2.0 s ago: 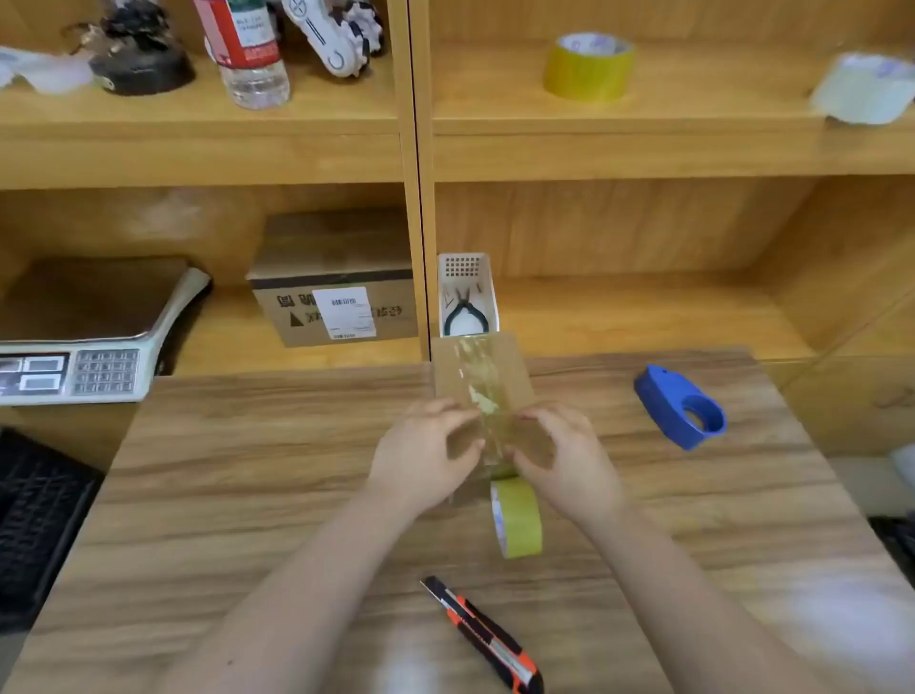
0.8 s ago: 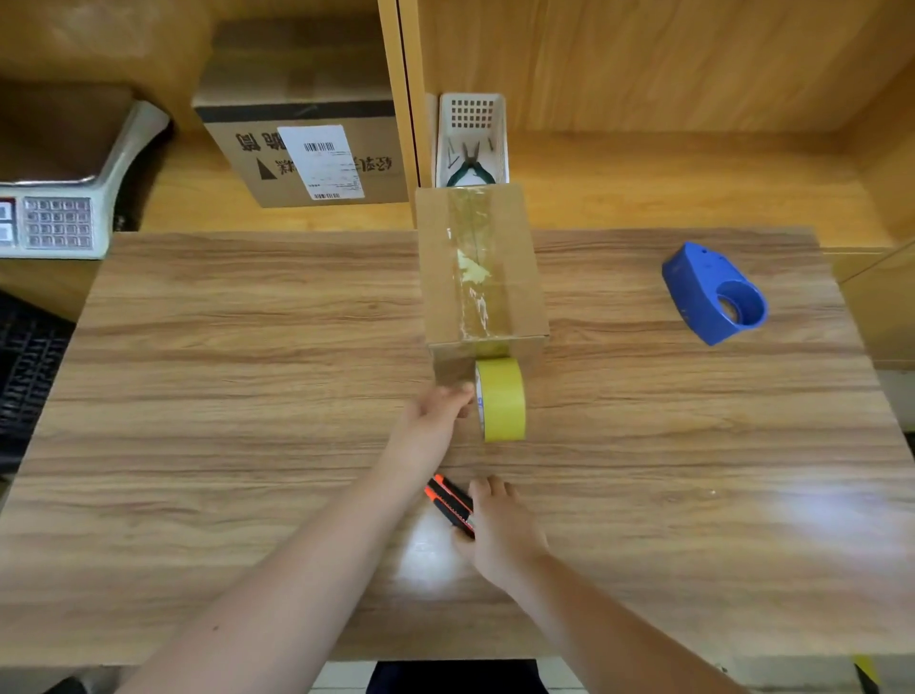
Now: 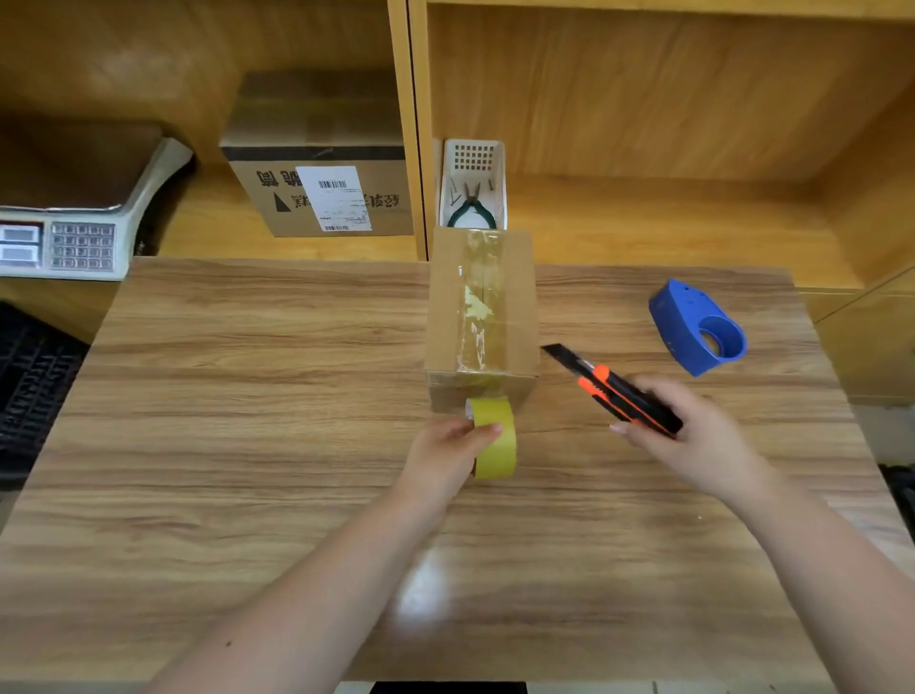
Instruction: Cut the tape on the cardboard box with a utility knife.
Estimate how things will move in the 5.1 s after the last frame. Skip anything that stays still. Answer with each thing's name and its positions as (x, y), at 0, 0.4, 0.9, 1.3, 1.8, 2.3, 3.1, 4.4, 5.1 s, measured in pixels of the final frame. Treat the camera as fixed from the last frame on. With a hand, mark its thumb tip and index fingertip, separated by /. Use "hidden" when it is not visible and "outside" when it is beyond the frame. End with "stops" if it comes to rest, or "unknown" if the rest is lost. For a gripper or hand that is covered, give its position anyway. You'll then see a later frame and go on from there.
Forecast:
yellow tape roll: (492, 438) (486, 442) (486, 443) (487, 442) (488, 444) (483, 448) (477, 458) (480, 469) (482, 484)
orange and black utility knife: (622, 395) (555, 403) (546, 402) (550, 402) (552, 403) (544, 410) (542, 419) (544, 426) (562, 425)
small taped cardboard box: (482, 318) (485, 322) (481, 323) (481, 323) (479, 326) (481, 331) (478, 335) (468, 338) (470, 341)
left hand: (504, 421)/(487, 450) (489, 424)/(487, 437) (493, 422)/(489, 430) (492, 420)/(488, 436) (495, 420)/(490, 438) (489, 421)/(484, 437) (487, 423)/(473, 450) (487, 435)/(477, 460) (493, 455)/(473, 485)
right hand: (614, 432)/(618, 395) (565, 416)/(559, 388) (553, 416)/(556, 393) (563, 416)/(568, 394) (567, 415)/(571, 395) (563, 422)/(569, 405) (554, 424)/(562, 407) (562, 439)/(571, 423) (566, 420)/(563, 400)

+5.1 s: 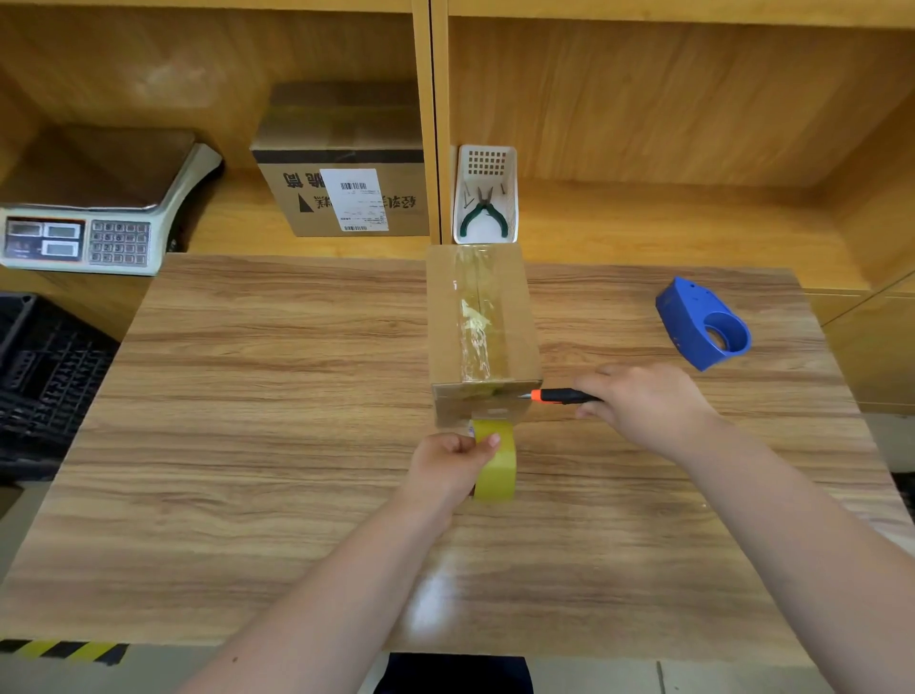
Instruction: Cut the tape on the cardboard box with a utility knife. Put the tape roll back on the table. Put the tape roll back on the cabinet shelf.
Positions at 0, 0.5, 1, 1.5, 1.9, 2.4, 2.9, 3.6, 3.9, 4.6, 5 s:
yellow tape roll: (493, 461) (453, 508) (449, 528) (447, 534) (447, 534) (447, 534) (447, 534) (447, 534) (448, 535) (469, 482) (476, 370)
orange and black utility knife: (569, 396) (564, 549) (548, 567) stops
left hand: (504, 431)/(484, 463) (474, 535)/(462, 510) (474, 587)/(462, 559) (468, 367)/(477, 322) (489, 374)/(488, 331) (491, 387)/(486, 331) (498, 391)/(488, 330) (484, 461)/(487, 410) (454, 551)/(474, 501) (457, 500)/(447, 429) (491, 390)/(470, 313)
right hand: (574, 400)/(571, 383) (567, 553)/(562, 552) (538, 564)/(556, 558) (502, 391)/(508, 345) (491, 382)/(497, 351) (501, 387)/(500, 350) (500, 396)/(500, 351) (514, 469)/(517, 427) (473, 570)/(489, 503) (480, 468)/(480, 459) (478, 323)/(479, 329)

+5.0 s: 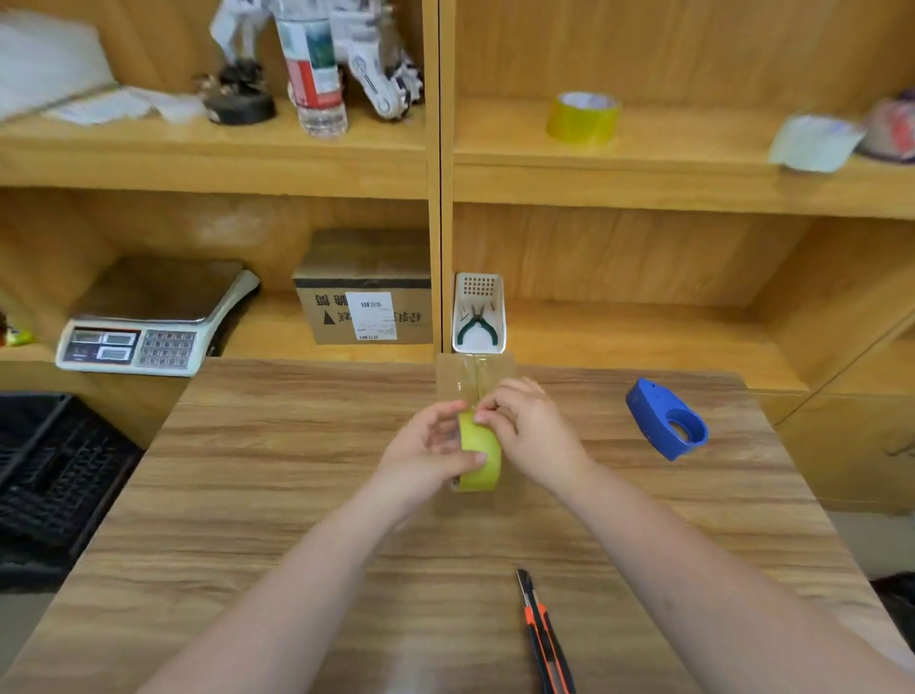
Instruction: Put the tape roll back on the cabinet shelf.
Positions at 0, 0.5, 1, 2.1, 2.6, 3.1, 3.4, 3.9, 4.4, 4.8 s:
yellow tape roll: (478, 451) (500, 269) (549, 296) (521, 231) (529, 249) (526, 226) (516, 206) (545, 213) (545, 215) (528, 227)
left hand: (489, 466)/(472, 408) (554, 300)/(511, 214) (632, 211)/(559, 264) (497, 25)/(523, 81) (502, 45)/(524, 95) (524, 22)/(528, 95) (540, 52)/(537, 83) (560, 49)/(530, 93) (554, 72)/(549, 80) (548, 91)/(541, 111)
right hand: (478, 415)/(478, 420) (505, 199)/(508, 213) (564, 63)/(571, 75) (534, 51)/outside (565, 77)/(536, 10) (558, 81)/(563, 32) (563, 80)/(562, 47) (577, 70)/(575, 86) (570, 72)/(575, 93) (557, 103)/(561, 119)

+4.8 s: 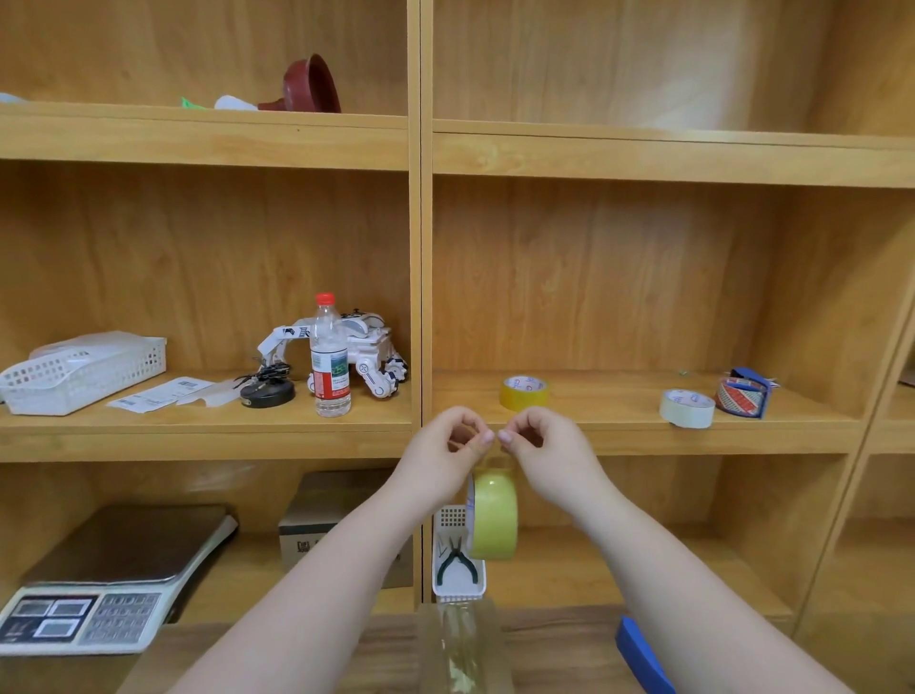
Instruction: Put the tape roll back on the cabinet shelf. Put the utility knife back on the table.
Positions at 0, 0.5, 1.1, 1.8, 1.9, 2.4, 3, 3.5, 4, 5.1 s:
yellow tape roll: (492, 514) (488, 501) (483, 500) (614, 564) (637, 575) (705, 650) (727, 678) (730, 668) stops
left hand: (495, 427)/(492, 434) (494, 467)/(486, 447) (472, 503)/(469, 459) (612, 570)/(629, 531) (639, 584)/(646, 540) (722, 667)/(686, 604) (732, 682)/(706, 624) (729, 666)/(721, 618) outside/(646, 658) outside
right hand: (501, 431)/(504, 441) (496, 422)/(501, 435) (491, 476)/(503, 480) (628, 587)/(626, 524) (649, 599)/(649, 538) (727, 671)/(726, 608) (737, 682)/(752, 642) (737, 673)/(744, 634) outside/(708, 678) outside

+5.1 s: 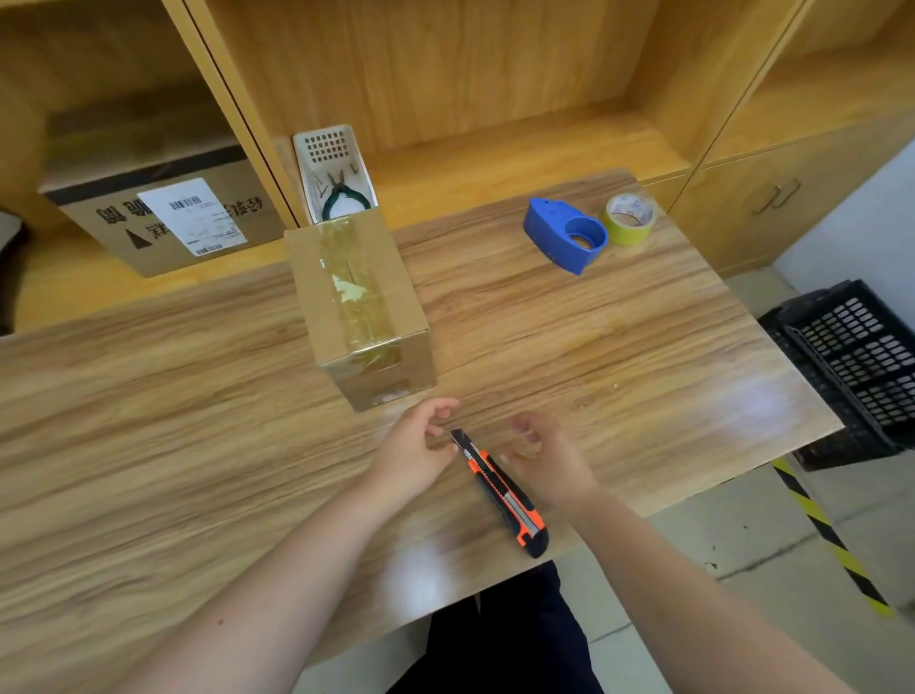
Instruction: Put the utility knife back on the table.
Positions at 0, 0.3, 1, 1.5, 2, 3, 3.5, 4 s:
orange and black utility knife: (502, 494) (500, 491) (534, 364) (540, 257) (540, 232) (528, 248) (523, 267) (523, 267)
left hand: (456, 448)/(460, 404) (453, 466)/(458, 423) (498, 363)/(504, 354) (529, 229)/(537, 228) (523, 193)/(531, 198) (518, 215)/(515, 218) (516, 244)/(505, 242) (520, 252)/(506, 240)
right hand: (505, 454)/(507, 425) (483, 491)/(497, 461) (516, 357)/(538, 341) (548, 226)/(551, 241) (541, 203)/(526, 231) (531, 269)/(543, 252) (525, 280)/(537, 264) (524, 277)/(540, 258)

